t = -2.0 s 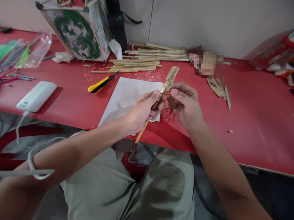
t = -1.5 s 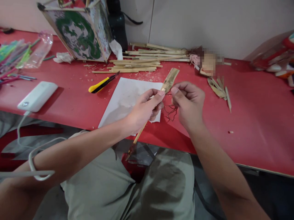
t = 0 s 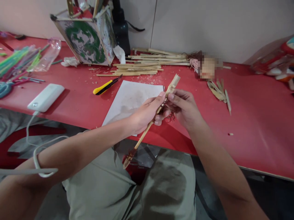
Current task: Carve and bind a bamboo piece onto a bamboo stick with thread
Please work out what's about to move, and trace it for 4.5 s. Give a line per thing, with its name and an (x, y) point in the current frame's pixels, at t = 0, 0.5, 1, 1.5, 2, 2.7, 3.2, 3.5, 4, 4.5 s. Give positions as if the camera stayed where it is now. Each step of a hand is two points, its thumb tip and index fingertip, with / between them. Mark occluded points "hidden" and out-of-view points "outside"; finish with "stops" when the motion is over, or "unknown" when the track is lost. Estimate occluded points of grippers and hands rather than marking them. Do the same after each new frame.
left hand: (168, 91)/(169, 105) (166, 91)/(168, 98) (169, 87)/(168, 99) (166, 87)/(165, 102) (168, 92)/(164, 100) (168, 99)/(164, 104) (169, 99)/(162, 109) (167, 101)/(160, 111) (169, 108)/(165, 106) (166, 96)/(162, 100)
right hand: (168, 94)/(167, 98) (170, 92)/(167, 96) (169, 92)/(165, 95) (170, 93)/(167, 91) (169, 92)/(170, 97) (168, 91)/(170, 97) (167, 93)/(170, 98) (166, 94)/(169, 98) (171, 90)/(168, 94) (177, 86)/(168, 94)

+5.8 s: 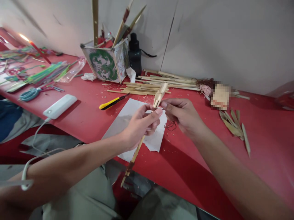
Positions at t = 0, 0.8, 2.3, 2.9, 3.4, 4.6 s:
bamboo stick with flat bamboo ends: (144, 135) (148, 135) (151, 130) (151, 132) (149, 132) (153, 131)
left hand: (162, 106)/(154, 113) (157, 106)/(160, 117) (160, 105)/(163, 115) (162, 112)/(164, 119) (164, 108)/(163, 119) (160, 104)/(163, 119)
right hand: (160, 103)/(159, 106) (159, 106)/(159, 110) (164, 100)/(168, 109) (163, 98)/(166, 110) (162, 99)/(162, 115) (163, 103)/(164, 111)

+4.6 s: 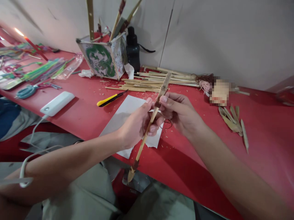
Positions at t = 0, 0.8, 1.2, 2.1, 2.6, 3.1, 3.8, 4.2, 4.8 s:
left hand: (156, 99)/(159, 114) (159, 103)/(154, 113) (160, 103)/(154, 114) (161, 102)/(156, 114) (158, 103)/(160, 114) (163, 102)/(159, 115) (158, 101)/(160, 112) (160, 101)/(160, 116) (162, 103)/(164, 113)
right hand: (159, 97)/(161, 106) (163, 93)/(157, 99) (162, 93)/(159, 100) (160, 94)/(167, 105) (163, 97)/(157, 104) (161, 97)/(160, 104) (163, 96)/(159, 100) (160, 99)/(162, 105) (165, 94)/(159, 101)

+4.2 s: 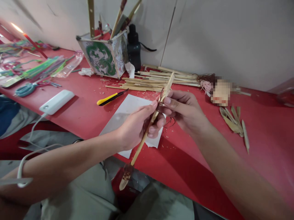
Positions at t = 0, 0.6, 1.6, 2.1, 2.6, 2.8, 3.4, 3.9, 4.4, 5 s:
bamboo stick with flat bamboo ends: (147, 131) (149, 125) (151, 128) (149, 132) (142, 148) (141, 152) (147, 130) (149, 127) (145, 138) (142, 128)
dark red thread: (169, 117) (169, 118) (172, 120) (168, 125) (167, 122) (167, 121) (171, 120) (175, 119) (169, 117) (174, 119)
left hand: (161, 101)/(162, 115) (163, 103)/(165, 113) (162, 104)/(165, 118) (164, 105)/(160, 118) (158, 103)/(153, 116) (158, 105)/(155, 118) (160, 102)/(161, 114) (161, 104)/(164, 114) (156, 102)/(149, 119) (157, 97)/(147, 115)
right hand: (163, 98)/(164, 105) (167, 93)/(161, 100) (163, 93)/(170, 107) (160, 95)/(165, 111) (167, 95)/(155, 103) (159, 101)/(158, 107) (168, 91)/(161, 99) (163, 93)/(171, 104) (167, 97)/(163, 98) (166, 98)/(179, 96)

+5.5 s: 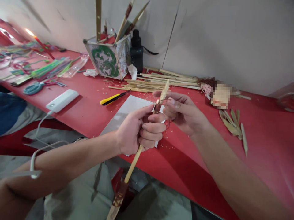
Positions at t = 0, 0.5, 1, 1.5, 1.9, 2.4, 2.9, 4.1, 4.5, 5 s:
bamboo stick with flat bamboo ends: (140, 150) (149, 128) (150, 127) (149, 123) (150, 126) (147, 127) (152, 126) (147, 127) (146, 129) (144, 130)
dark red thread: (164, 112) (172, 118) (171, 113) (174, 114) (174, 113) (174, 113) (171, 105) (169, 105) (167, 103) (162, 101)
left hand: (157, 104)/(148, 120) (167, 109)/(158, 115) (164, 104)/(166, 120) (166, 109)/(157, 115) (163, 105)/(163, 119) (166, 107)/(157, 114) (161, 105)/(163, 119) (155, 104)/(157, 115) (162, 104)/(156, 113) (158, 101)/(158, 115)
right hand: (165, 99)/(158, 98) (163, 95)/(171, 105) (171, 97)/(166, 100) (168, 94)/(170, 102) (171, 92)/(171, 99) (169, 90)/(170, 101) (174, 90)/(167, 93) (169, 92)/(171, 99) (167, 92)/(170, 100) (164, 94)/(167, 102)

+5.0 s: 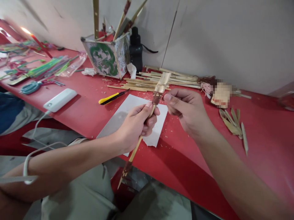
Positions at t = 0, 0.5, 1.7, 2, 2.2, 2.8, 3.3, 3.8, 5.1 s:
bamboo stick with flat bamboo ends: (143, 130) (147, 125) (146, 131) (142, 130) (140, 125) (139, 130) (140, 131) (139, 131) (137, 141)
dark red thread: (162, 100) (163, 99) (159, 102) (157, 102) (156, 101) (158, 101) (157, 105) (155, 104) (154, 105)
left hand: (158, 100)/(158, 114) (161, 103)/(159, 113) (157, 101)/(159, 112) (152, 98)/(156, 111) (152, 98)/(156, 112) (155, 100)/(157, 113) (158, 104)/(158, 113) (159, 104)/(157, 114) (156, 105)/(154, 113)
right hand: (164, 93)/(167, 101) (165, 94)/(168, 102) (161, 102)/(162, 105) (164, 105)/(160, 102) (161, 101)/(160, 102) (165, 98)/(162, 98) (163, 100)/(158, 104) (159, 103)/(154, 105) (157, 103)/(157, 110)

